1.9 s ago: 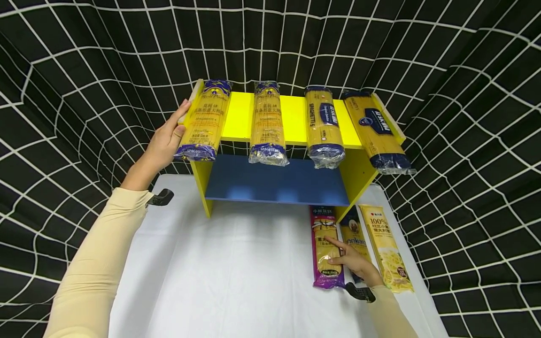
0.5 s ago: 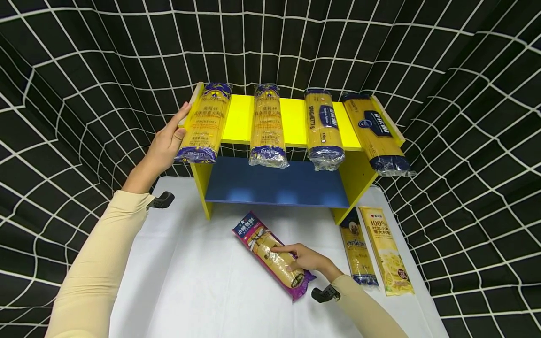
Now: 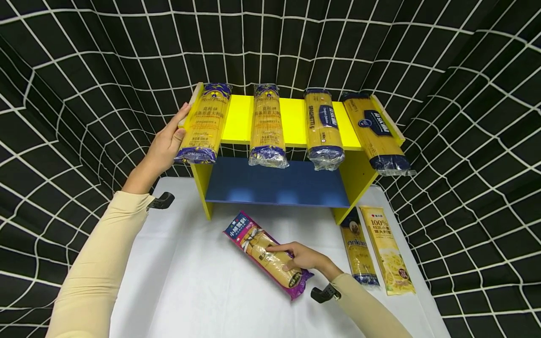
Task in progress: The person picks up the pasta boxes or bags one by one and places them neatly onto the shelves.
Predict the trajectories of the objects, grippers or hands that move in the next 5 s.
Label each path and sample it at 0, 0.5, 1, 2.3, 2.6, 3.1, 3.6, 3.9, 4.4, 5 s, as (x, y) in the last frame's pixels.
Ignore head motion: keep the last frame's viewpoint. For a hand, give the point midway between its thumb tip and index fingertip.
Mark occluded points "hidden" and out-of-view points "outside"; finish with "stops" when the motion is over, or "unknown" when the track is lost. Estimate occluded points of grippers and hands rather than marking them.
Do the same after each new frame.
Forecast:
purple-edged spaghetti bag: (267, 253) (263, 243) (263, 221) (261, 201) (261, 201) (261, 201) (254, 198) (246, 196) (235, 193) (225, 190)
right hand: (279, 260) (277, 250) (272, 227) (267, 206) (268, 217) (270, 224) (263, 219) (255, 216) (243, 211) (231, 207)

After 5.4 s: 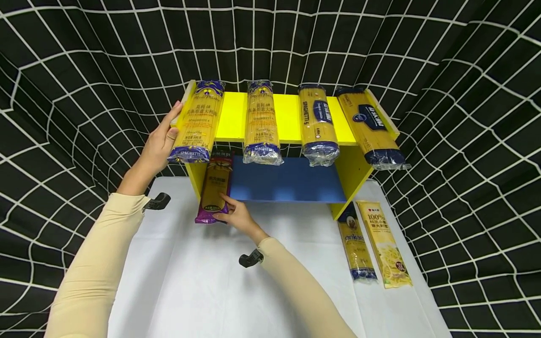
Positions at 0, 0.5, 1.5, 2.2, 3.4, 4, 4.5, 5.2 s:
blue and yellow Ankara spaghetti bag: (356, 240) (356, 240) (356, 240) (356, 240) (352, 241) (351, 241) (355, 240) (368, 238)
right hand: (223, 205) (223, 205) (319, 229) (365, 242) (358, 243) (358, 242) (362, 242) (379, 242)

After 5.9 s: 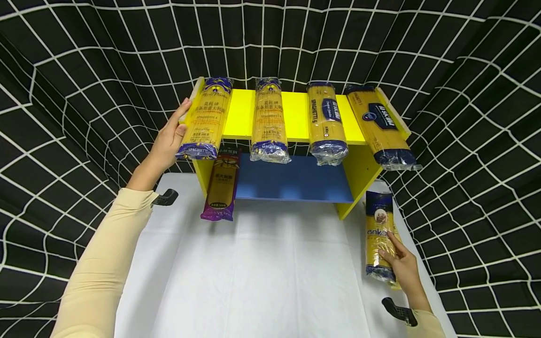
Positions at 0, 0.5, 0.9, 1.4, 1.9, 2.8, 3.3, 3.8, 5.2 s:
blue and yellow Ankara spaghetti bag: (380, 236) (390, 226) (412, 204) (437, 182) (452, 164) (350, 158) (297, 187) (280, 208) (292, 202)
right hand: (390, 240) (400, 233) (421, 215) (446, 199) (455, 191) (368, 186) (329, 206) (310, 219) (307, 209)

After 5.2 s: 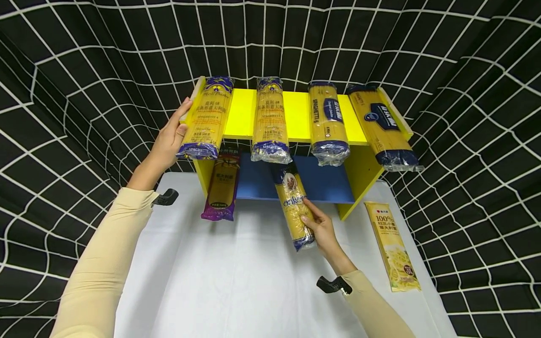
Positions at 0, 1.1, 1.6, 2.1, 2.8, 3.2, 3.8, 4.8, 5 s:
blue and yellow Ankara spaghetti bag: (292, 202) (290, 206) (290, 205) (290, 204) (289, 196) (287, 191) (286, 186) stops
right hand: (308, 209) (303, 220) (299, 228) (297, 228) (296, 216) (294, 209) (293, 202) (333, 204) (352, 208)

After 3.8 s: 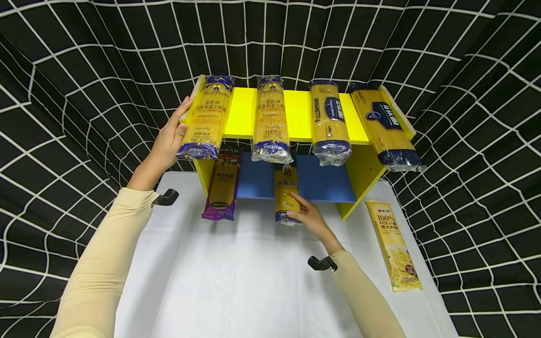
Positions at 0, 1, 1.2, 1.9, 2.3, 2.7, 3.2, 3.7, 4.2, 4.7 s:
right hand: (294, 202) (334, 204) (353, 208) (419, 227) (418, 243) (404, 252) (402, 247) (401, 247) (395, 246) (394, 245)

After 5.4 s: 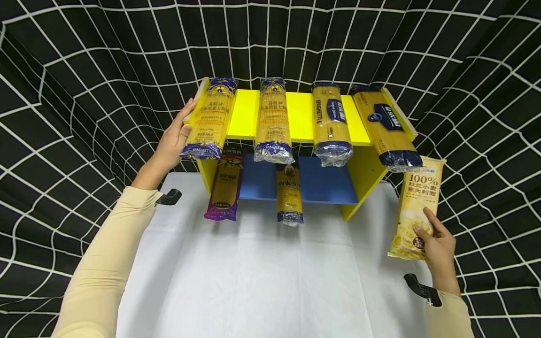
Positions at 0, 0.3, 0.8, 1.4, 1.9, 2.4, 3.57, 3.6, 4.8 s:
pale yellow 100% durum spaghetti bag: (418, 208) (437, 186) (454, 160) (460, 136) (390, 143) (340, 176) (314, 207) (314, 207) (331, 196)
right hand: (426, 217) (442, 203) (458, 184) (456, 171) (406, 175) (372, 197) (343, 215) (343, 215) (349, 204)

